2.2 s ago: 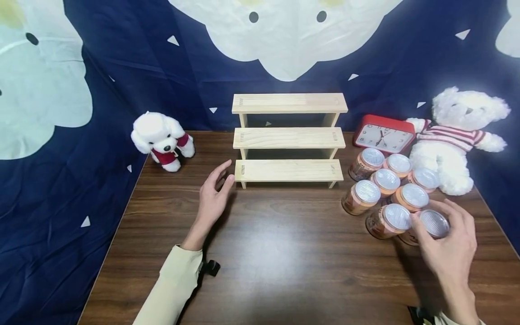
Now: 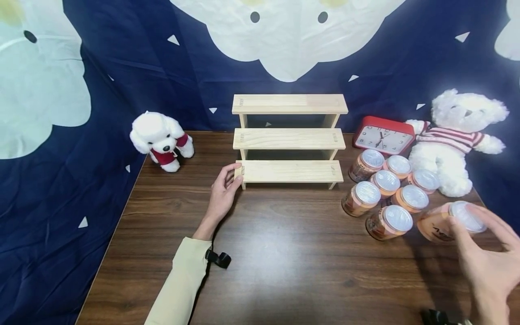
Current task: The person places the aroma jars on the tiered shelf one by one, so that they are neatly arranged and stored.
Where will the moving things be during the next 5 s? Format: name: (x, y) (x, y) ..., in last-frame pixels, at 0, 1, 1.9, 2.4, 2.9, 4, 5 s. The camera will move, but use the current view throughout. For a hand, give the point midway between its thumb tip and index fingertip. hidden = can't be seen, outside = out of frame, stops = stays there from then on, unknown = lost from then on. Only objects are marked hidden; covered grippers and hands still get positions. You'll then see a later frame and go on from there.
orange aroma jar with silver lid: (451, 222) (404, 182) (333, 168) (308, 151) (291, 134) (268, 102) (261, 92)
right hand: (459, 210) (410, 166) (326, 154) (299, 138) (280, 118) (255, 82) (247, 76)

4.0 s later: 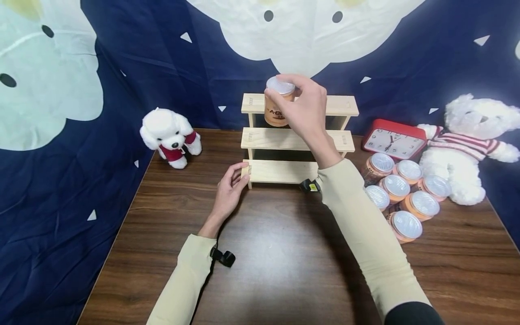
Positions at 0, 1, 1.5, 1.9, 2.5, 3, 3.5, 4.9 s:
orange aroma jar with silver lid: (279, 102) (272, 92) (268, 88) stops
right hand: (265, 82) (258, 75) (254, 72) (250, 69) (251, 68) (261, 71) (274, 89) (324, 159)

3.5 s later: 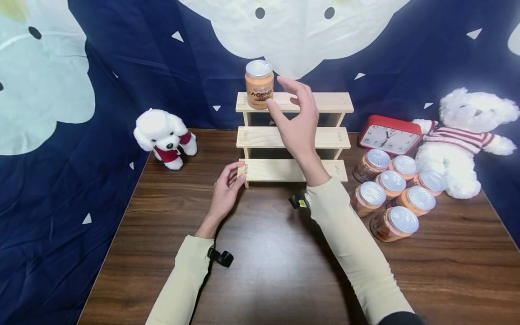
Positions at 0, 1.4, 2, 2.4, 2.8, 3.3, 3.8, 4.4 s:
right hand: (267, 87) (318, 157) (352, 179) (373, 193) (387, 203) (399, 210) (399, 219) (396, 218)

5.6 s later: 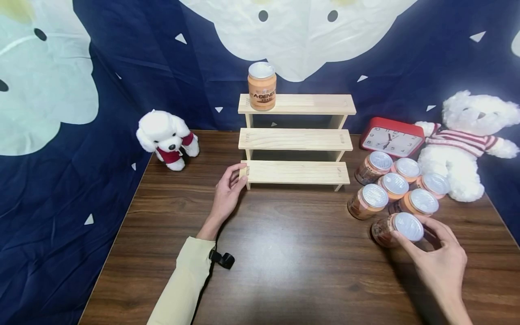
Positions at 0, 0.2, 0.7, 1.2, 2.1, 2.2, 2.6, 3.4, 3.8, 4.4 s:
orange aroma jar with silver lid: (396, 230) (400, 229) (412, 221) (402, 204) (371, 168) (366, 162) (352, 142) (326, 117) (320, 104) (307, 91)
right hand: (401, 226) (404, 225) (417, 217) (408, 194) (372, 155) (366, 147) (349, 125) (319, 99) (314, 85) (300, 70)

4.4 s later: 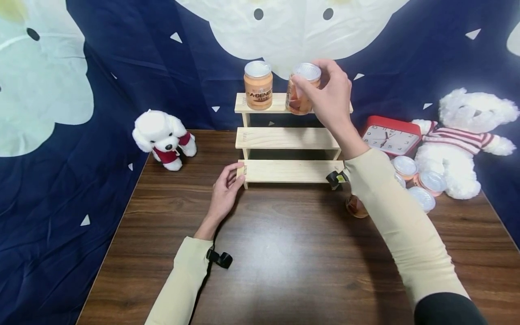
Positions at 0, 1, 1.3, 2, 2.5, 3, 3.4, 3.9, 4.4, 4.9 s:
right hand: (296, 69) (285, 68) (285, 66) (286, 66) (285, 65) (290, 65) (293, 68) (305, 79) (321, 99) (346, 117)

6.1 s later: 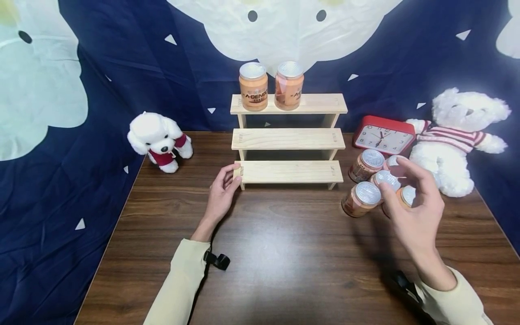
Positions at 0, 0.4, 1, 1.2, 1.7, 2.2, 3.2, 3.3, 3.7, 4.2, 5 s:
orange aroma jar with silver lid: (404, 202) (404, 202) (404, 202) (404, 202) (404, 202) (404, 203) (405, 203) (405, 204) (408, 205) (417, 204) (405, 184)
right hand: (387, 171) (400, 180) (419, 190) (421, 193) (416, 201) (413, 199) (411, 199) (411, 199) (414, 199) (423, 198) (411, 175)

